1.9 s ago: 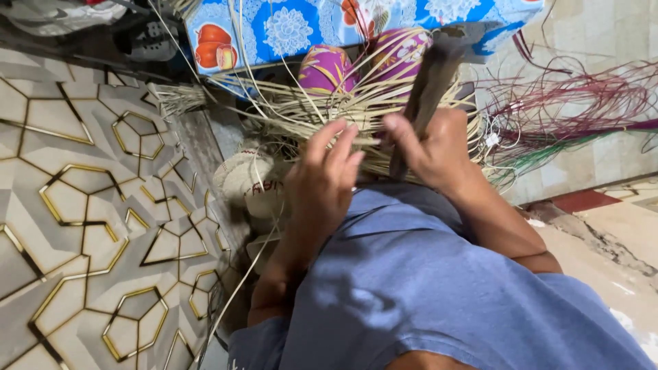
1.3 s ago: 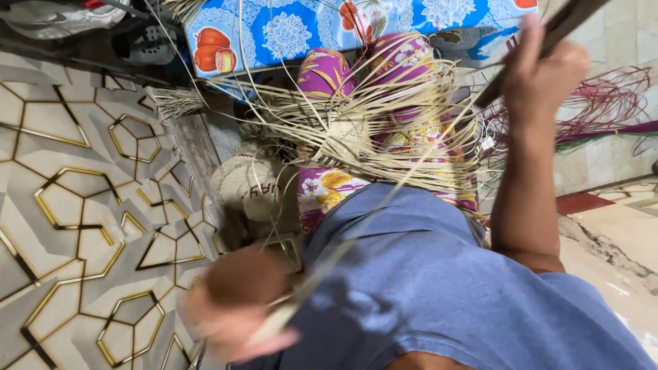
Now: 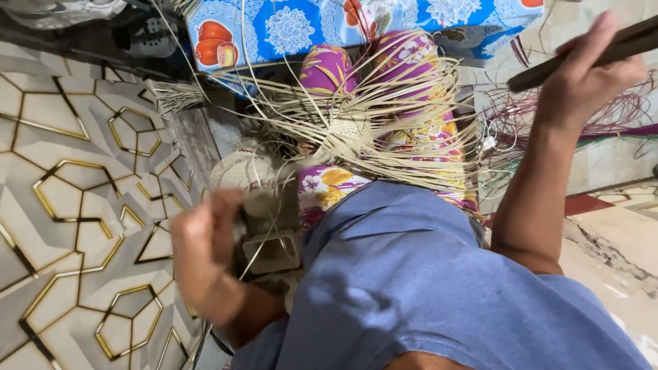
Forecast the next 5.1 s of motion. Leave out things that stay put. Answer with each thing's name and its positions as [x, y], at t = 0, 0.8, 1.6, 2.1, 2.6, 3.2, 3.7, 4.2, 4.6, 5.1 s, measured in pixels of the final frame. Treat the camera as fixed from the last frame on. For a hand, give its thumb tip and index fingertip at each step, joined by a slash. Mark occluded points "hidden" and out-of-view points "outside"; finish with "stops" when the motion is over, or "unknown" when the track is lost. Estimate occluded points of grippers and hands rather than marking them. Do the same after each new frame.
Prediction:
dark wooden scraping stick: [596, 56] [430, 124] [581, 44] [541, 109] [444, 215] [593, 12] [505, 15] [405, 19] stops
long pale straw strip: hidden [397, 166] [358, 188] [315, 215] [396, 213] [392, 176] [182, 222] [263, 109] [302, 164] [331, 160]
left hand: [243, 186]/[250, 181] [397, 173]/[391, 183] [179, 280]/[190, 288] [239, 215]/[242, 195] [381, 180]/[384, 198] [309, 224]/[325, 217] [124, 293]/[73, 293] [277, 139]/[283, 131] [236, 148]/[240, 138] [342, 177]/[344, 205]
right hand: [594, 19]/[548, 57] [400, 124]/[413, 138] [567, 23]/[541, 55] [518, 88]/[480, 106] [385, 188]/[380, 175] outside/[602, 6] outside [334, 116]/[328, 103] [332, 189]/[330, 186] [355, 176]/[352, 171]

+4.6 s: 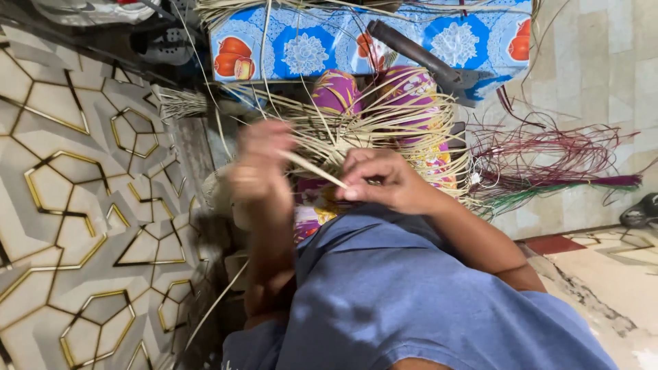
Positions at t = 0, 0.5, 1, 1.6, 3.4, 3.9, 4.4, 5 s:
partly woven straw piece with loose strands: [347, 144] [347, 144] [347, 144] [347, 144] [347, 144] [341, 156] [343, 156] [351, 159]
long pale straw strip: [317, 171] [345, 170] [347, 178] [309, 157] [337, 156] [331, 155] [334, 154] hidden
left hand: [258, 149]/[263, 140] [355, 185]/[352, 213] [332, 155]/[332, 149] [181, 111]/[183, 111] [310, 150]/[316, 134] [324, 162]/[325, 160] [332, 161]/[330, 163] [328, 160]/[329, 166]
right hand: [343, 197]/[340, 194] [364, 187]/[362, 182] [371, 204]/[375, 209] [430, 201]/[428, 206] [349, 153]/[352, 154] [337, 151]/[341, 146] [343, 146]/[348, 145] [349, 160]/[356, 145]

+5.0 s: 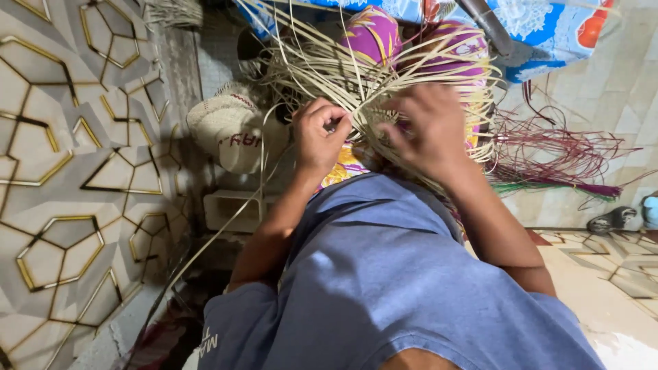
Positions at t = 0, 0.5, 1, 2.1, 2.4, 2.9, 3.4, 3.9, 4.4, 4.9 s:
partly woven straw piece with loose strands: [372, 117] [360, 109] [360, 106] [361, 103] [361, 105] [364, 107] [366, 108] [366, 111] [368, 109] [372, 104]
left hand: [348, 114]/[348, 120] [350, 117]/[348, 125] [351, 117]/[350, 125] [355, 122]/[356, 119] [356, 118]/[357, 112] [358, 121]/[358, 119] [361, 120]/[363, 119] [365, 123]/[362, 123] [365, 122]/[361, 120] [359, 113]/[359, 116]
right hand: [377, 120]/[389, 103] [357, 114]/[359, 106] [354, 108]/[359, 107] [349, 112]/[364, 116] [348, 106]/[358, 107] [362, 129]/[368, 126] [370, 126]/[371, 125] [364, 107]/[372, 101] [357, 105]/[368, 100] [388, 100]/[381, 91]

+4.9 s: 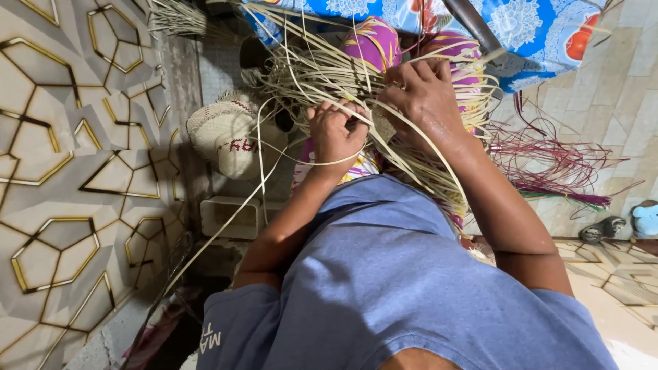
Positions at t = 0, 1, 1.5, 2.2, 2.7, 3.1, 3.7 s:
partly woven straw piece with loose strands: [374, 108] [382, 114] [383, 120] [383, 120] [377, 128] stops
left hand: [362, 116]/[362, 119] [370, 115]/[361, 116] [335, 76]/[329, 74] [263, 42]/[267, 45] [338, 75]/[285, 43] [364, 103]/[314, 68] [343, 109]/[339, 112]
right hand: [390, 104]/[384, 95] [375, 157]/[368, 137] [414, 204]/[413, 206] [498, 186]/[497, 193] [399, 139]/[393, 115] [369, 153]/[382, 148] [461, 124]/[461, 130]

